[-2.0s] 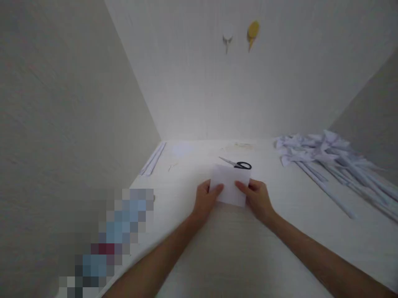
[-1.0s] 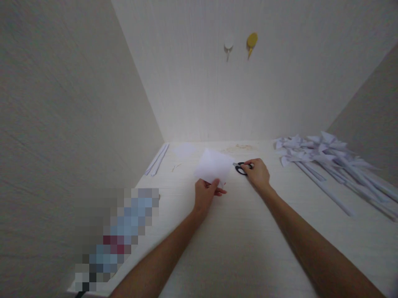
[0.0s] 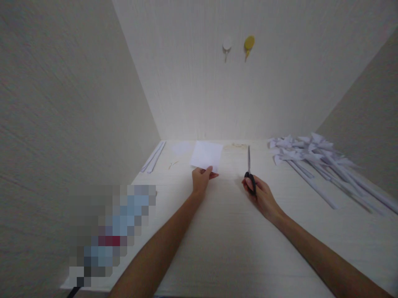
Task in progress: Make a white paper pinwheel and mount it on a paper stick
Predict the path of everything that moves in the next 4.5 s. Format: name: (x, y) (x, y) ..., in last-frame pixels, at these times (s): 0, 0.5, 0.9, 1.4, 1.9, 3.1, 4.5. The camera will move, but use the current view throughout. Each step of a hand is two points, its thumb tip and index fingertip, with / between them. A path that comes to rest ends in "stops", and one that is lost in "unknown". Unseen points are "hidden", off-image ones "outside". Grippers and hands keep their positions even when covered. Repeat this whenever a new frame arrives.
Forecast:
white paper square: (206, 155) (206, 154) (206, 154) (210, 156) (211, 157) (238, 182) (238, 186)
black-handled scissors: (249, 172) (236, 187) (232, 188) (231, 187) (231, 185) (262, 168) (266, 179)
left hand: (213, 166)/(212, 170) (214, 165)/(216, 178) (214, 165)/(215, 176) (219, 167)/(221, 177) (222, 170)/(223, 179) (243, 205)/(239, 206) (236, 184)/(235, 181)
right hand: (246, 180)/(244, 186) (234, 193)/(243, 207) (232, 198)/(244, 210) (233, 198)/(244, 209) (233, 197)/(245, 210) (242, 183)/(249, 182) (242, 187)/(248, 185)

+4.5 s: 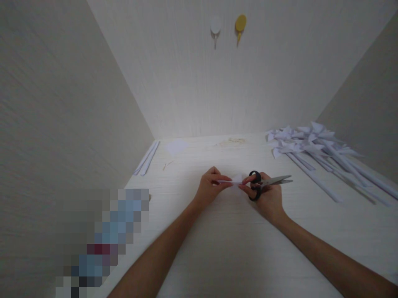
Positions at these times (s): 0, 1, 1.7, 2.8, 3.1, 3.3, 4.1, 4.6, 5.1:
white paper square: (236, 185) (233, 195) (225, 188) stops
black-handled scissors: (264, 184) (253, 175) (246, 187) stops
left hand: (234, 183)/(232, 180) (234, 185)/(234, 186) (225, 177)/(225, 178) (225, 177)/(225, 177) (225, 177)/(225, 177) (225, 176)/(225, 177) (226, 178)/(226, 178) stops
right hand: (239, 186)/(246, 184) (238, 187)/(245, 189) (245, 199)/(261, 199) (245, 197)/(256, 201) stops

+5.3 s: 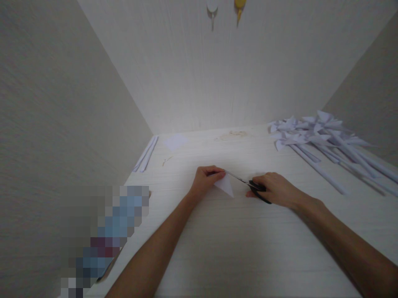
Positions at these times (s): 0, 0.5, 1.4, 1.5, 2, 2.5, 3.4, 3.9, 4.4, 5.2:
white paper square: (225, 185) (225, 185) (228, 173) (229, 169) (221, 170) (223, 180) (222, 179) (224, 173) (221, 171) (212, 153)
black-handled scissors: (247, 183) (247, 183) (239, 161) (245, 160) (240, 162) (238, 173) (237, 178) (253, 159) (255, 158) (248, 158)
left hand: (226, 174)/(226, 175) (226, 174)/(226, 175) (224, 169)/(225, 165) (226, 172)/(227, 167) (219, 166)/(222, 168) (224, 173)/(227, 178) (226, 176)/(225, 165) (218, 165)/(218, 166) (214, 162)/(215, 164) (213, 162)/(211, 162)
right hand: (246, 192)/(258, 195) (246, 192)/(256, 194) (226, 177)/(231, 174) (229, 173)/(236, 172) (227, 175)/(235, 174) (223, 188)/(232, 182) (223, 199)/(231, 180) (235, 167)/(240, 167) (235, 167)/(242, 165) (233, 165)/(237, 175)

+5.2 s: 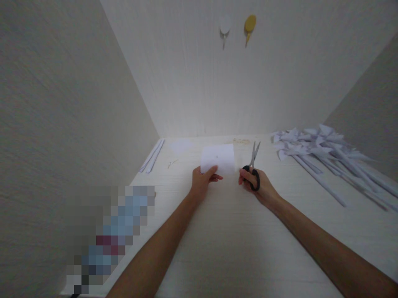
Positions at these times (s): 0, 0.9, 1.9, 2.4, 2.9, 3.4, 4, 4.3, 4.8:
white paper square: (218, 158) (202, 155) (217, 146) (217, 145) stops
black-handled scissors: (252, 165) (243, 173) (235, 177) stops
left hand: (218, 166)/(216, 167) (208, 163)/(208, 167) (224, 153)/(221, 158) (223, 153)/(222, 158) stops
right hand: (238, 171)/(240, 181) (235, 181)/(240, 194) (229, 183)/(239, 196) (229, 181)/(239, 195) (228, 182)/(239, 194) (227, 183)/(238, 195) stops

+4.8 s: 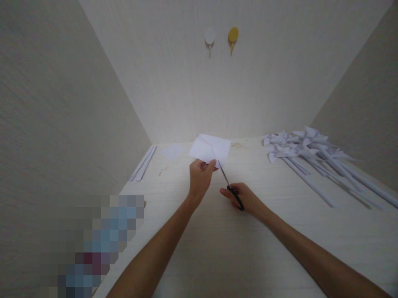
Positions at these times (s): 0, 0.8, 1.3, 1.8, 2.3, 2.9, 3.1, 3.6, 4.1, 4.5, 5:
white paper square: (210, 149) (214, 151) (214, 151) (216, 153) (218, 154) (219, 155) (220, 154) (219, 153) (220, 151) (220, 151) (218, 148)
left hand: (216, 159)/(216, 165) (220, 161)/(220, 166) (220, 162)/(219, 167) (222, 164)/(220, 170) (224, 165)/(222, 171) (225, 166)/(225, 171) (225, 166)/(224, 172) (225, 166)/(223, 171) (225, 167)/(223, 171) (224, 166)/(223, 171) (219, 164)/(218, 169)

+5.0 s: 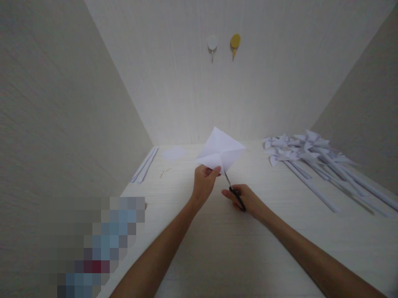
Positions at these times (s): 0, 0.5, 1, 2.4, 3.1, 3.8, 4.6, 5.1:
white paper square: (220, 151) (221, 163) (225, 168) (213, 148) stops
black-handled scissors: (229, 185) (258, 172) (253, 173) (228, 185) stops
left hand: (221, 167)/(220, 172) (215, 176)/(218, 173) (216, 169)/(211, 170) (214, 160)/(213, 160) stops
right hand: (220, 192)/(234, 202) (244, 171)/(243, 178) (233, 181)/(241, 181) (221, 193)/(231, 208) stops

